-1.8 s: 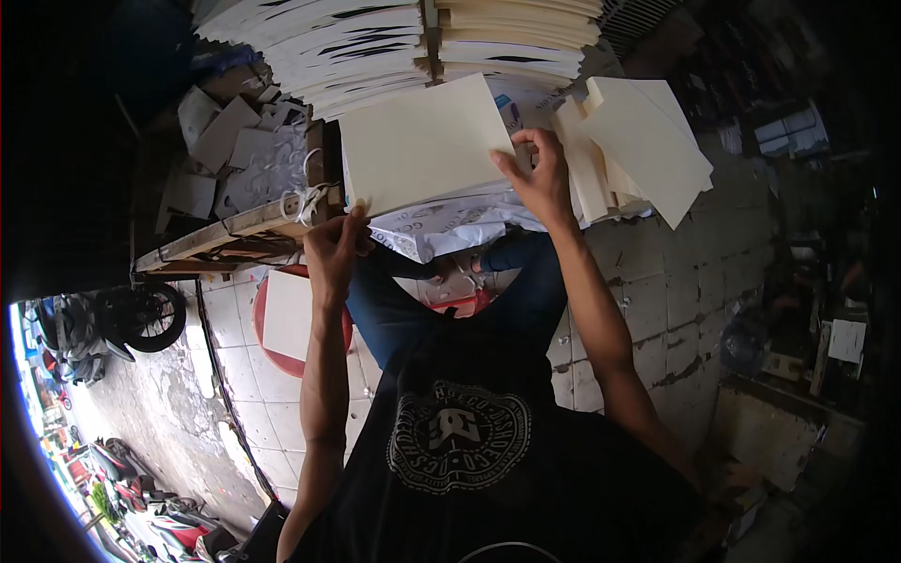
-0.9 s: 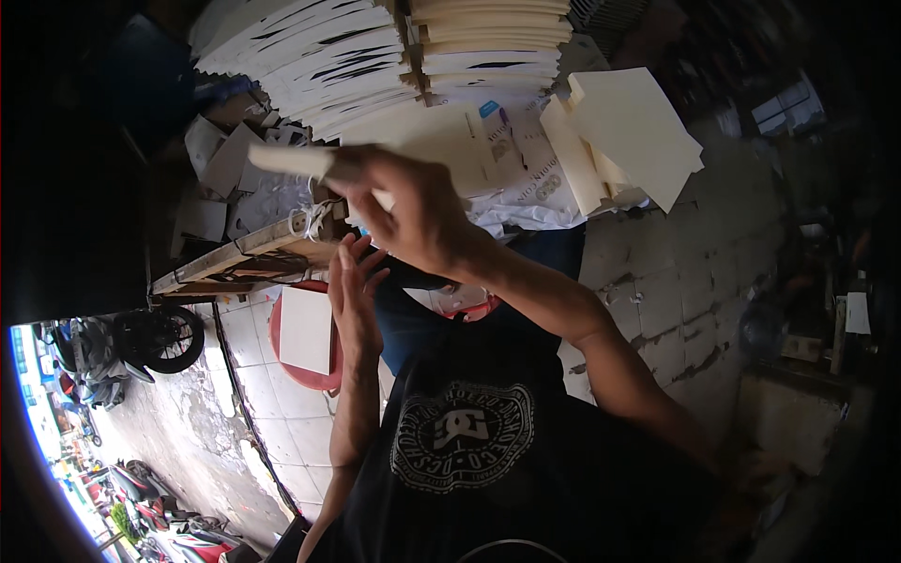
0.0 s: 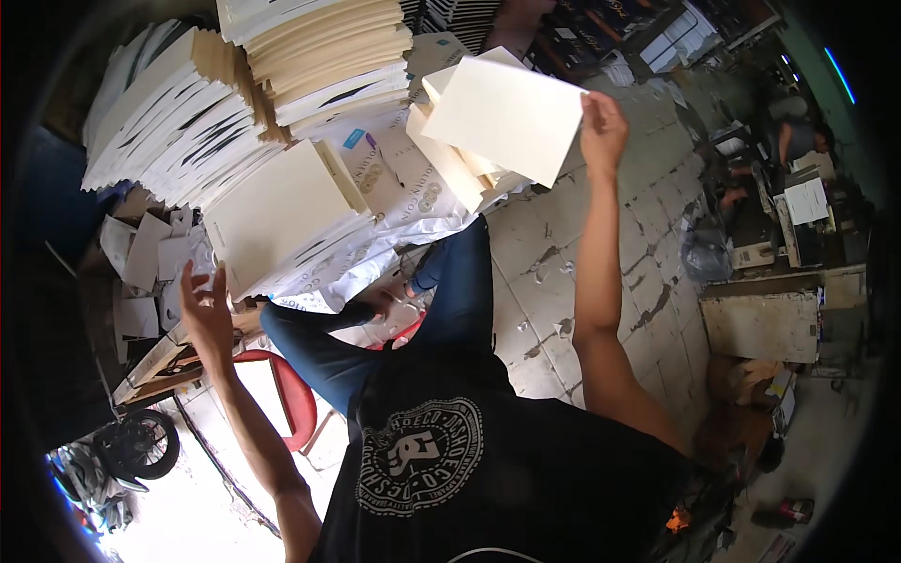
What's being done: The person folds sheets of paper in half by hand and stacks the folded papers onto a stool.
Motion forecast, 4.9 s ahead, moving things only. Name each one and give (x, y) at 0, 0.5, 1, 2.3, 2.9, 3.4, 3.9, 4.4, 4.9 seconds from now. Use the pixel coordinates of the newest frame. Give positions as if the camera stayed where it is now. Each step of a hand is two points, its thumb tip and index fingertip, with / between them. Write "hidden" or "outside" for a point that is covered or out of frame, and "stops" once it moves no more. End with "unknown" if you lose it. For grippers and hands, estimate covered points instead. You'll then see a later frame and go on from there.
cream folded sheet: (504, 120) (349, 340) (342, 344) (273, 207) (274, 209) (275, 212) stops
left hand: (215, 267)/(195, 261) (387, 302)/(381, 277) (380, 328)/(362, 320) (226, 254)/(225, 274) (227, 252)/(223, 272) (228, 255)/(225, 276) (236, 276)/(225, 268) (230, 282)/(221, 272) (241, 305)/(225, 296)
right hand: (582, 99)/(585, 94) (417, 290)/(408, 269) (418, 306)/(414, 289) (333, 190)/(347, 190) (331, 195)/(347, 194) (349, 223)/(337, 200) (350, 220)/(343, 198) (352, 233)/(341, 202) (362, 229)/(349, 202)

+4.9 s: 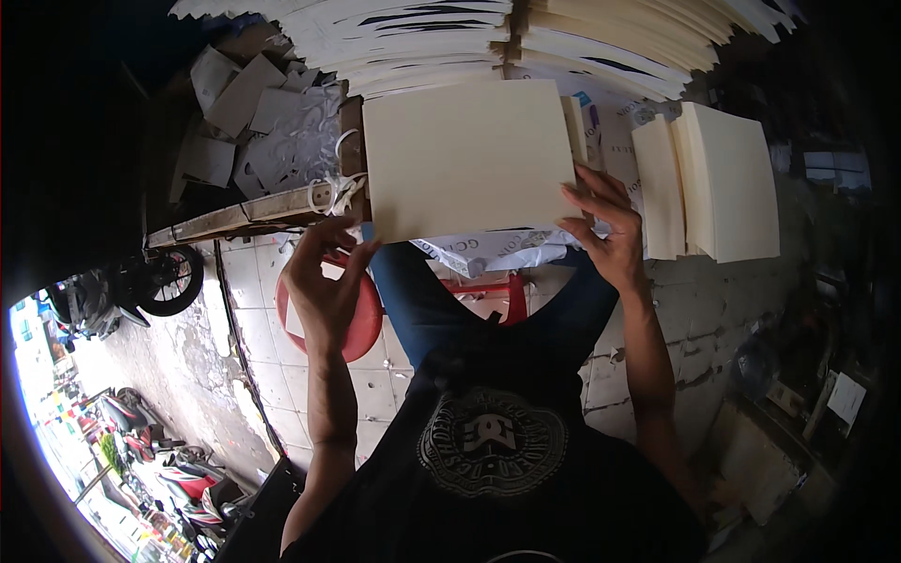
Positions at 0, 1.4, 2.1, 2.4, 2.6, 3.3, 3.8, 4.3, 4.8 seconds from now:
cream paper booklet: (469, 162) (480, 154) (310, 239) (311, 295) (314, 314) stops
cream folded sheet: (469, 158) (478, 149) (319, 231) (311, 294) (312, 313) stops
cream paper booklet: hidden hidden (486, 153) (486, 153) (486, 153) (486, 153) (486, 153) (486, 153) (422, 163)
cream folded sheet: (735, 183) (735, 183) (735, 183) (745, 182) (797, 256) (499, 364) (487, 375) (665, 373) (528, 159)
left hand: (373, 242)/(352, 221) (381, 211)/(341, 199) (298, 307)/(277, 268) (339, 313)/(317, 292) (350, 297)/(314, 282) (518, 334)/(536, 323) (527, 344)/(527, 333) (245, 161)/(225, 162) (413, 234)/(410, 239)
right hand: (561, 224)/(564, 189) (560, 265)/(601, 210) (766, 205)/(772, 206) (783, 216)/(781, 211) (825, 288)/(828, 277) (543, 332)/(541, 323) (533, 344)/(533, 341) (757, 403)/(770, 369) (625, 184)/(627, 178)

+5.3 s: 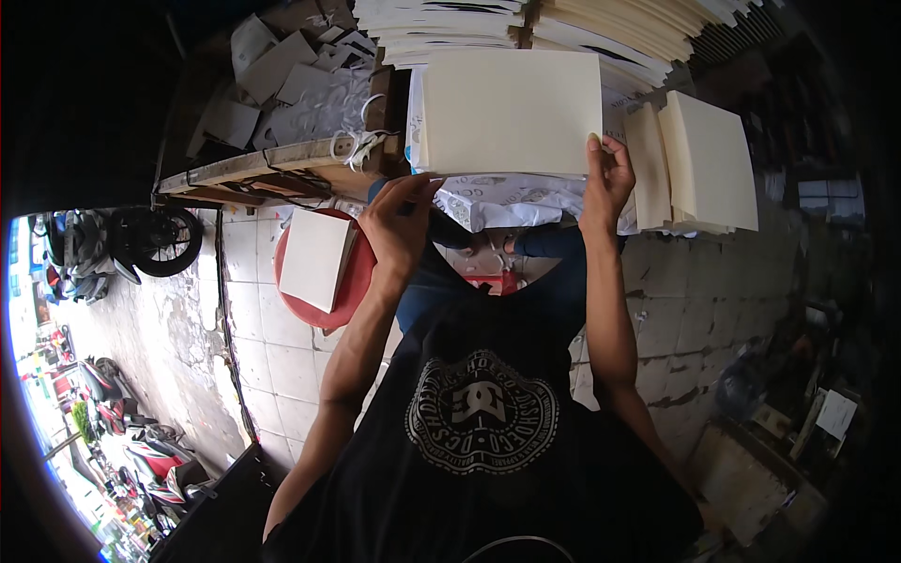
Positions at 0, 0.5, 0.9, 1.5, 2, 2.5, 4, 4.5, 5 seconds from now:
cream folded sheet: (715, 159) (715, 159) (715, 159) (715, 159) (715, 159) (715, 159) (608, 201) (471, 281) (481, 292)
left hand: (433, 185)/(426, 175) (429, 180)/(422, 171) (424, 179)/(421, 171) (432, 170)/(427, 175) (430, 169)/(424, 175) (429, 168)/(430, 183) (625, 325)/(647, 263) (532, 260)/(537, 237) (526, 256)/(534, 238)
right hand: (592, 140)/(595, 139) (587, 137)/(592, 136) (584, 136)/(588, 135) (579, 135)/(588, 141) (576, 137)/(587, 145) (453, 222)/(477, 149) (716, 283)/(714, 274) (545, 263)/(544, 248) (546, 261)/(541, 241)

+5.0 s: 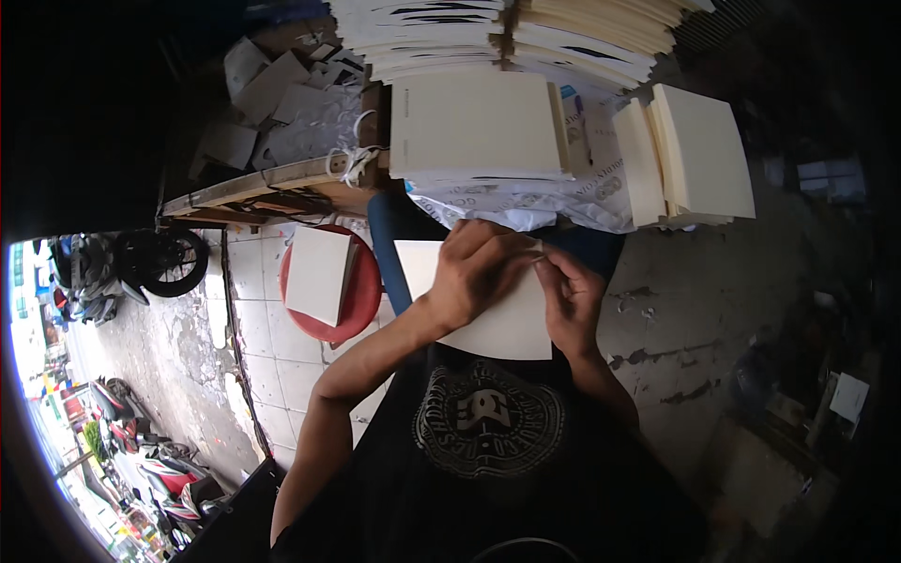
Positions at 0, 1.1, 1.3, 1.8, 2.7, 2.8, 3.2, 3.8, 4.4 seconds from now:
cream folded sheet: (479, 300) (663, 215) (583, 149) (482, 87) (477, 118) stops
left hand: (521, 262)/(525, 244) (337, 96)/(359, 106) (412, 147)/(434, 125) (391, 132)/(389, 149) (385, 148)/(377, 152) (387, 148)/(379, 153) (388, 150)/(381, 154) (393, 153)/(385, 158) (398, 155)/(396, 180)
right hand: (541, 266)/(535, 246) (730, 346)/(733, 313) (653, 225)/(660, 203) (561, 135)/(573, 149) (542, 146)/(553, 151) (542, 146)/(553, 152) (542, 149)/(556, 154) (536, 174)/(545, 144) (538, 174)/(547, 143)

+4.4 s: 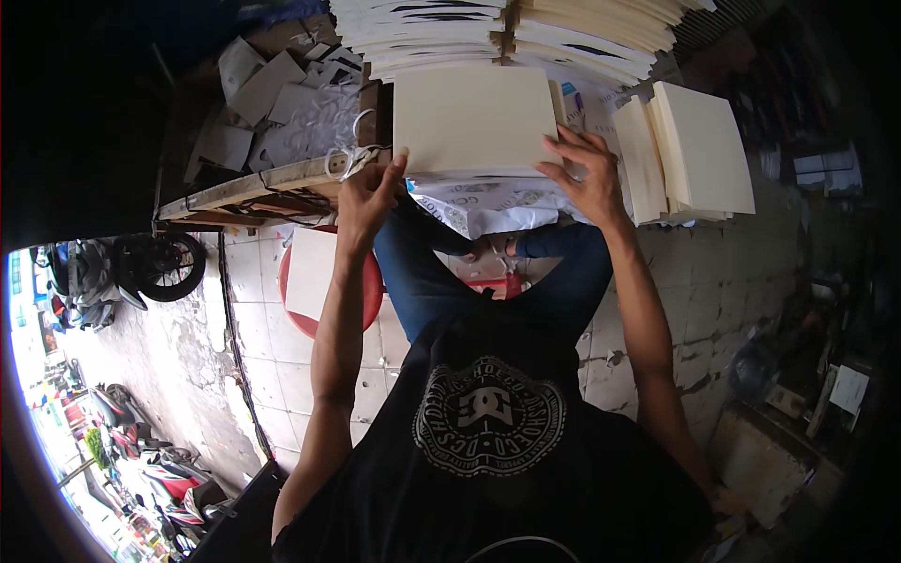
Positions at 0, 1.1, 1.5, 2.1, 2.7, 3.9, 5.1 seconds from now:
cream paper booklet: (474, 124) (413, 141) (322, 279) (316, 283) stops
cream folded sheet: (474, 120) (413, 138) (322, 279) (316, 283) stops
cream paper booklet: hidden (505, 131) (505, 131) (505, 131) (505, 131) (443, 129) (485, 127)
cream folded sheet: (705, 148) (705, 148) (710, 142) (668, 202) (491, 296) (559, 131) (494, 121)
left hand: (397, 155)/(395, 180) (344, 166)/(346, 182) (307, 310)/(316, 321) (543, 331)/(529, 266) (522, 264)/(526, 244) (418, 173)/(412, 177) (424, 185)/(418, 179)
right hand: (539, 171)/(547, 140) (722, 169)/(754, 167) (750, 188)/(750, 191) (748, 265)/(753, 259) (541, 262)/(535, 247) (638, 170)/(639, 163) (575, 144)/(579, 141)

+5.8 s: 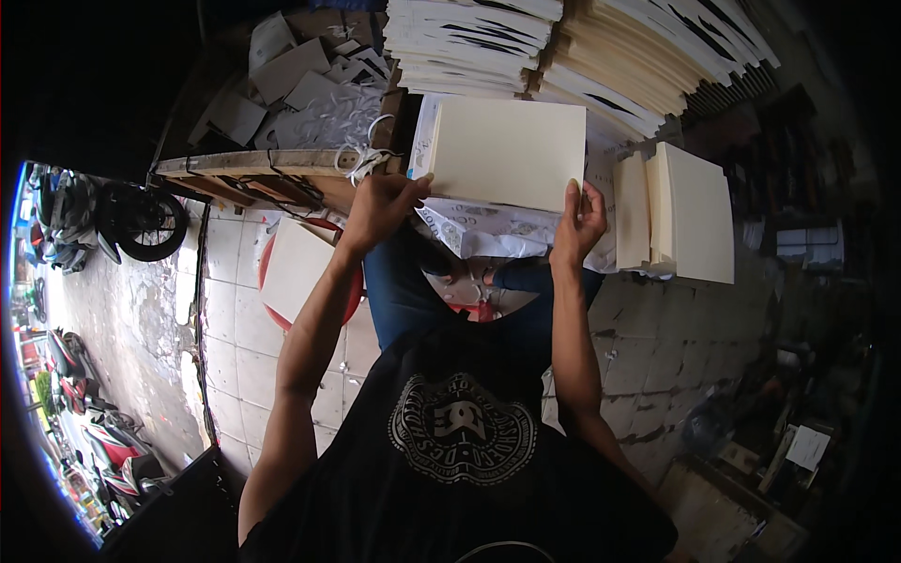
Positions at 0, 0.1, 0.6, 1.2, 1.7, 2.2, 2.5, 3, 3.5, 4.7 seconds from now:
cream paper booklet: (504, 156) (504, 158) (506, 152) (505, 155) (498, 156) (493, 157) (480, 131) (477, 151) stops
cream folded sheet: (508, 153) (508, 153) (509, 148) (507, 151) (504, 152) (494, 153) (482, 130) hidden hidden hidden
cream folded sheet: (698, 211) (698, 211) (698, 211) (698, 211) (698, 211) (698, 211) (698, 211) (690, 213) (671, 273) (636, 273)
left hand: (428, 185)/(421, 191) (425, 180)/(421, 193) (435, 183)/(432, 207) (440, 183)/(431, 209) (434, 186)/(430, 207) (422, 185)/(421, 211) (394, 206)/(400, 189) (405, 157)/(404, 157) (560, 312)/(550, 243) (315, 105)/(285, 89)
right hand: (571, 186)/(576, 182) (570, 185)/(575, 182) (569, 183)/(576, 191) (567, 183)/(575, 191) (490, 209)/(529, 167) (506, 240)/(562, 182) (472, 156)/(488, 125) (718, 247)/(740, 261) (713, 298)/(713, 292) (699, 353)/(704, 338)

